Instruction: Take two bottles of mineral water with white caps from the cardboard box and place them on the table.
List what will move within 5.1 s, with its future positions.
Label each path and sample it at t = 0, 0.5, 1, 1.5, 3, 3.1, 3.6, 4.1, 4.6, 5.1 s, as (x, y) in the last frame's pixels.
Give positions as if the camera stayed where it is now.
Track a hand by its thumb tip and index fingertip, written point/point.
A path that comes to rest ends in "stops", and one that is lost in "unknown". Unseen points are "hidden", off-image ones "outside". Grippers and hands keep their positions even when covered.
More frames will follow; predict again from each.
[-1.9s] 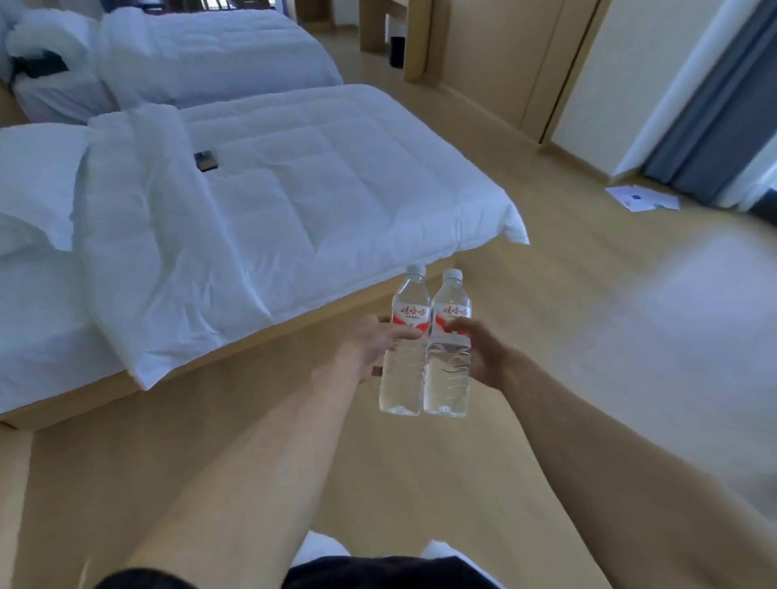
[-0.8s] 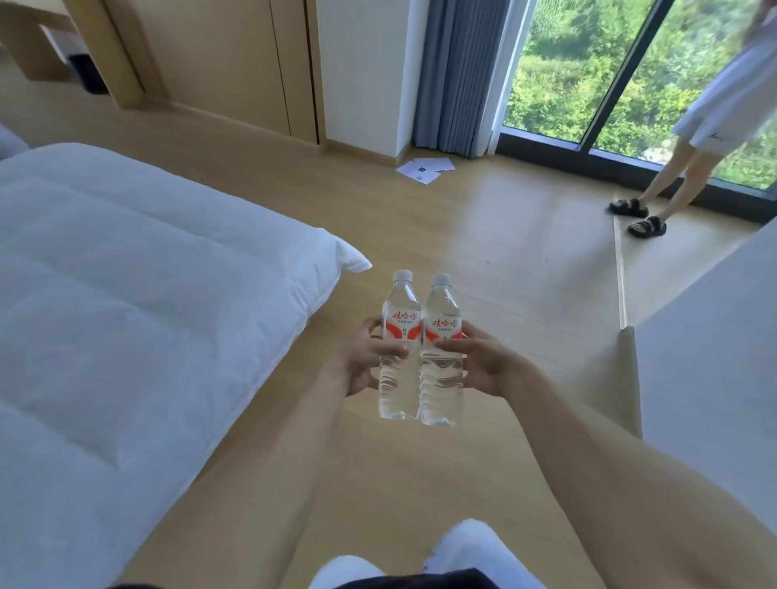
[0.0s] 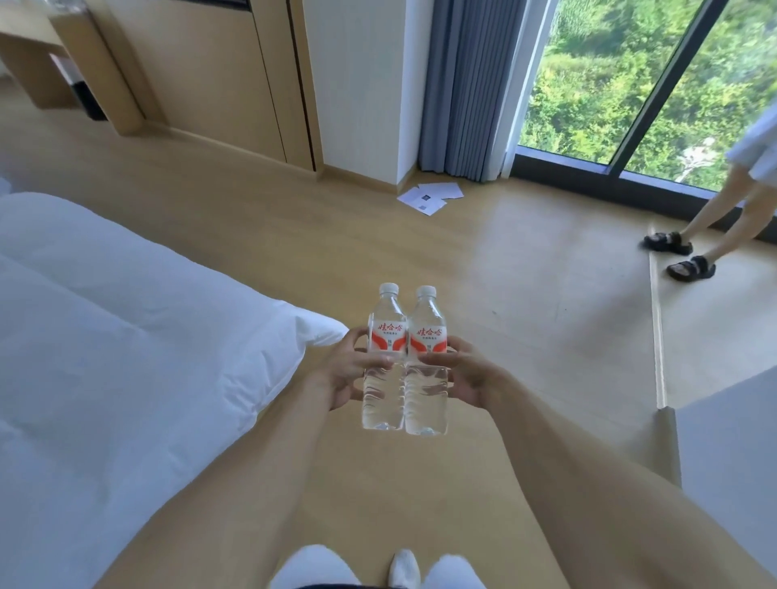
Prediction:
white-capped water bottle with red and white label: (386, 359) (402, 265) (362, 179) (326, 143) (174, 79) (166, 76) (126, 45) (88, 39) (45, 32) (15, 28)
white-capped water bottle with red and white label: (426, 363) (433, 268) (386, 179) (346, 144) (190, 78) (182, 75) (141, 44) (104, 39) (61, 29) (29, 26)
left hand: (397, 366)/(383, 333) (409, 270)/(398, 245) (366, 180)/(358, 167) (334, 136)/(317, 136) (180, 75)/(165, 73) (171, 72)/(157, 70) (130, 42)/(110, 38) (92, 34)/(74, 33) (47, 27)/(33, 26) (17, 23)/(1, 23)
right hand: (416, 364)/(423, 346) (425, 268)/(429, 258) (378, 175)/(383, 174) (339, 140)/(341, 142) (184, 72)/(185, 77) (176, 70)/(176, 74) (137, 40)/(135, 45) (101, 37)/(99, 38) (56, 27)/(58, 29) (25, 22)/(26, 27)

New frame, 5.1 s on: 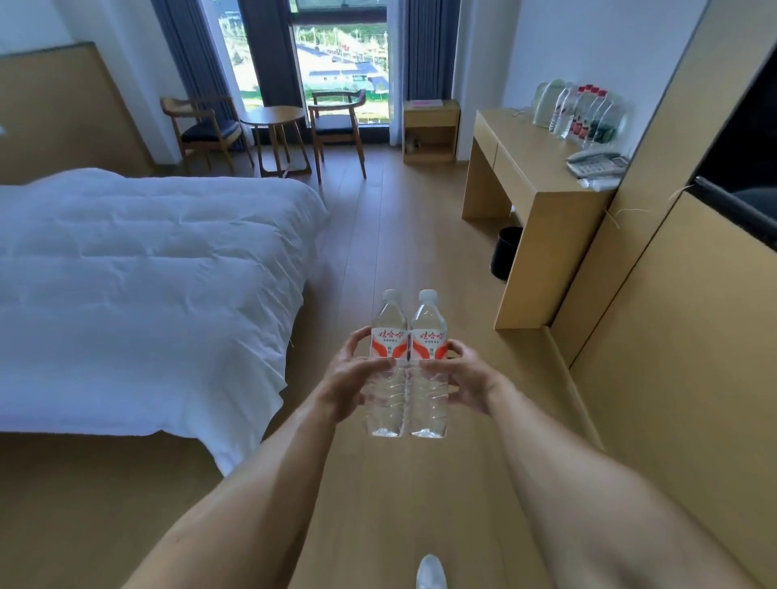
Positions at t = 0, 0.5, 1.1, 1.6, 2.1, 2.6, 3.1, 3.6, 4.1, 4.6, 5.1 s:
white-capped water bottle with red and white label: (387, 366) (402, 272) (394, 197) (399, 169) (414, 144) (443, 126) (487, 113) (528, 115) (548, 117) (552, 121) (545, 104)
white-capped water bottle with red and white label: (427, 366) (433, 268) (415, 195) (416, 165) (430, 143) (456, 129) (497, 117) (536, 121) (555, 120) (557, 121) (552, 110)
left hand: (397, 366)/(379, 332) (409, 265)/(393, 247) (398, 189)/(391, 179) (402, 162)/(395, 154) (418, 138)/(412, 131) (445, 119)/(445, 118) (486, 107)/(491, 109) (524, 112)/(531, 113) (538, 118)/(552, 111) (541, 122)/(557, 114) (552, 96)/(564, 89)
right hand: (418, 369)/(426, 349) (424, 267)/(431, 258) (407, 193)/(417, 191) (409, 162)/(417, 163) (425, 139)/(430, 142) (451, 126)/(459, 128) (491, 115)/(503, 116) (528, 118)/(542, 121) (545, 123)/(563, 117) (547, 124)/(566, 118) (556, 107)/(568, 100)

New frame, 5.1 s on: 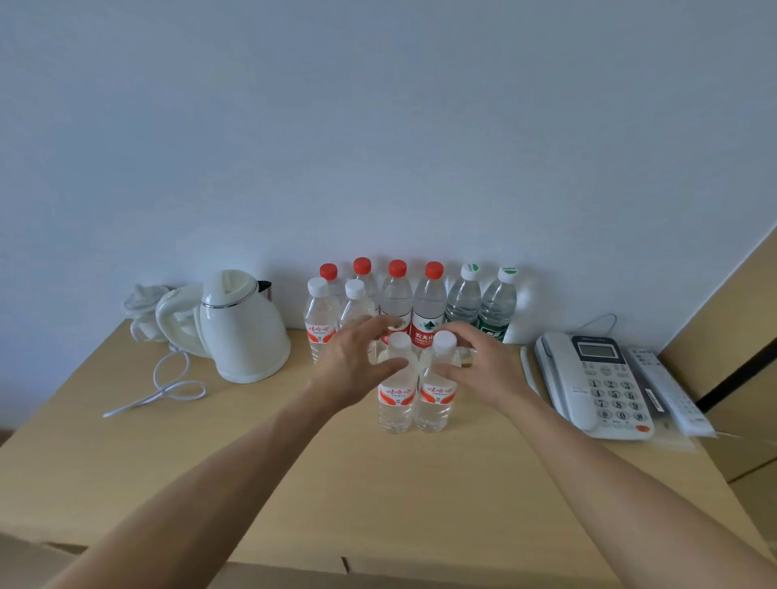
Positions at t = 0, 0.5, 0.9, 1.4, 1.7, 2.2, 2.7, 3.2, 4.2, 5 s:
white-capped water bottle with red and white label: (397, 385) (396, 378) (391, 337) stops
white-capped water bottle with red and white label: (437, 384) (437, 384) (437, 384) (437, 383) (437, 382) (438, 383) (438, 356) (425, 334) stops
left hand: (405, 361)/(398, 321) (406, 337)/(408, 310) (396, 305)/(402, 281) (401, 301)/(403, 273) (399, 304)/(402, 279) (399, 302)/(402, 271) (371, 312)/(400, 285) (365, 313)/(398, 284) (366, 317)/(399, 283) (384, 281)/(386, 261)
right hand: (432, 370)/(436, 335) (434, 367)/(438, 336) (436, 368)/(438, 338) (436, 368)/(438, 339) (436, 369)/(438, 338) (438, 367)/(441, 340) (438, 335)/(444, 314) (426, 314)/(429, 291) (426, 313)/(432, 288) (437, 295)/(446, 290)

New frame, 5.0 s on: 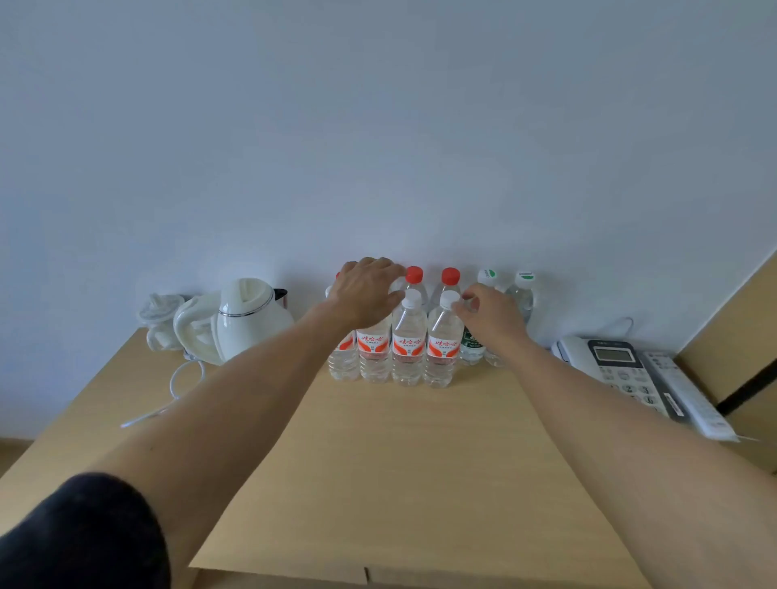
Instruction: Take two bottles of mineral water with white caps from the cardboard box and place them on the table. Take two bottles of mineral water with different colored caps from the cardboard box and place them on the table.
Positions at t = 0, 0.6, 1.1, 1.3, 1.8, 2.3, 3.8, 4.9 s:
left hand: (403, 289)/(404, 268) (486, 273)/(483, 255) (677, 358)/(667, 335) outside outside outside unknown
right hand: (455, 302)/(463, 297) (543, 322)/(554, 313) (737, 421)/(750, 414) outside outside unknown

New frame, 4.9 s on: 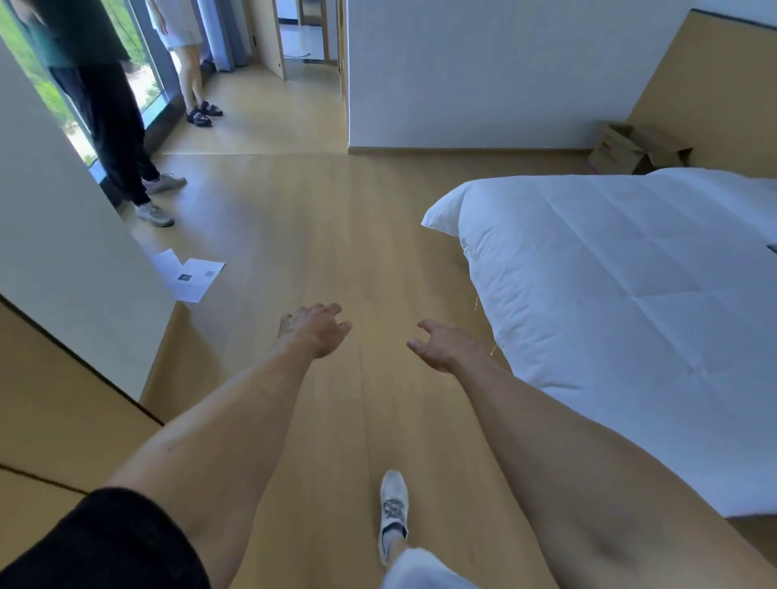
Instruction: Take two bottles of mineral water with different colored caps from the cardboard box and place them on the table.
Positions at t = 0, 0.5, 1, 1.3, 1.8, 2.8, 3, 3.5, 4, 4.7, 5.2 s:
left hand: (349, 321)/(338, 309) (362, 205)/(352, 200) (379, 145)/(376, 141) (375, 123)/(373, 121) (376, 96)/(374, 96) (425, 62)/(428, 63) (437, 61)/(441, 63) (477, 59)/(482, 60) (517, 58)/(521, 59) (551, 53)/(558, 55) (570, 54)/(575, 57)
right hand: (410, 338)/(421, 322) (398, 207)/(406, 204) (399, 147)/(407, 145) (395, 120)/(404, 121) (392, 101)/(399, 102) (431, 66)/(440, 69) (442, 64)/(451, 69) (481, 65)/(489, 69) (520, 61)/(529, 65) (556, 54)/(566, 57) (575, 57)/(584, 61)

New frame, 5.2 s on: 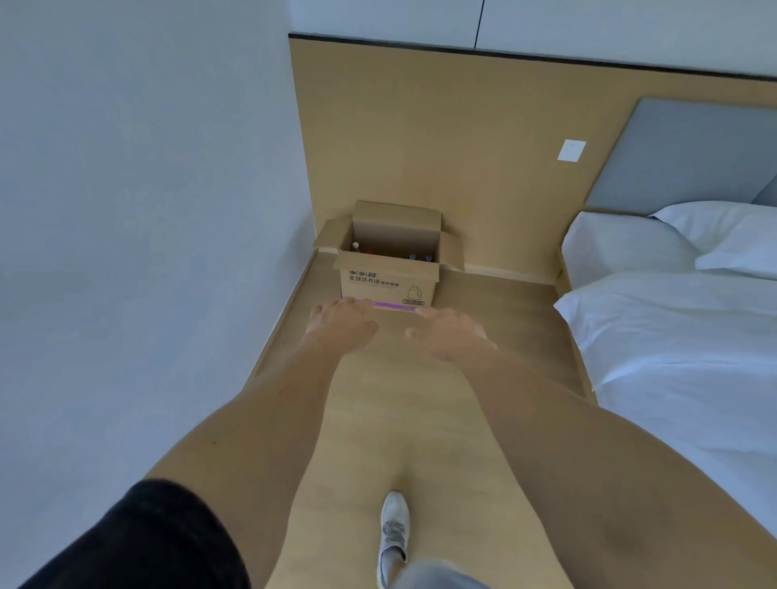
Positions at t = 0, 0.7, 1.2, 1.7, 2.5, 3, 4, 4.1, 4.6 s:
green-label water bottle with white and green cap: hidden hidden hidden (426, 272) (426, 272) (426, 272) (421, 279) (420, 276) (406, 269)
left hand: (367, 321)/(368, 305) (384, 221)/(381, 218) (394, 176)/(395, 173) (386, 171)/(386, 169) (388, 193)/(386, 194) (390, 231)/(388, 233) (392, 274)/(394, 275) stops
right hand: (409, 329)/(419, 310) (415, 229)/(422, 229) (418, 185)/(427, 184) (411, 174)/(419, 175) (413, 196)/(414, 199) (415, 233)/(415, 236) (423, 276)/(423, 280) (422, 274)/(423, 277) (409, 271)/(406, 268)

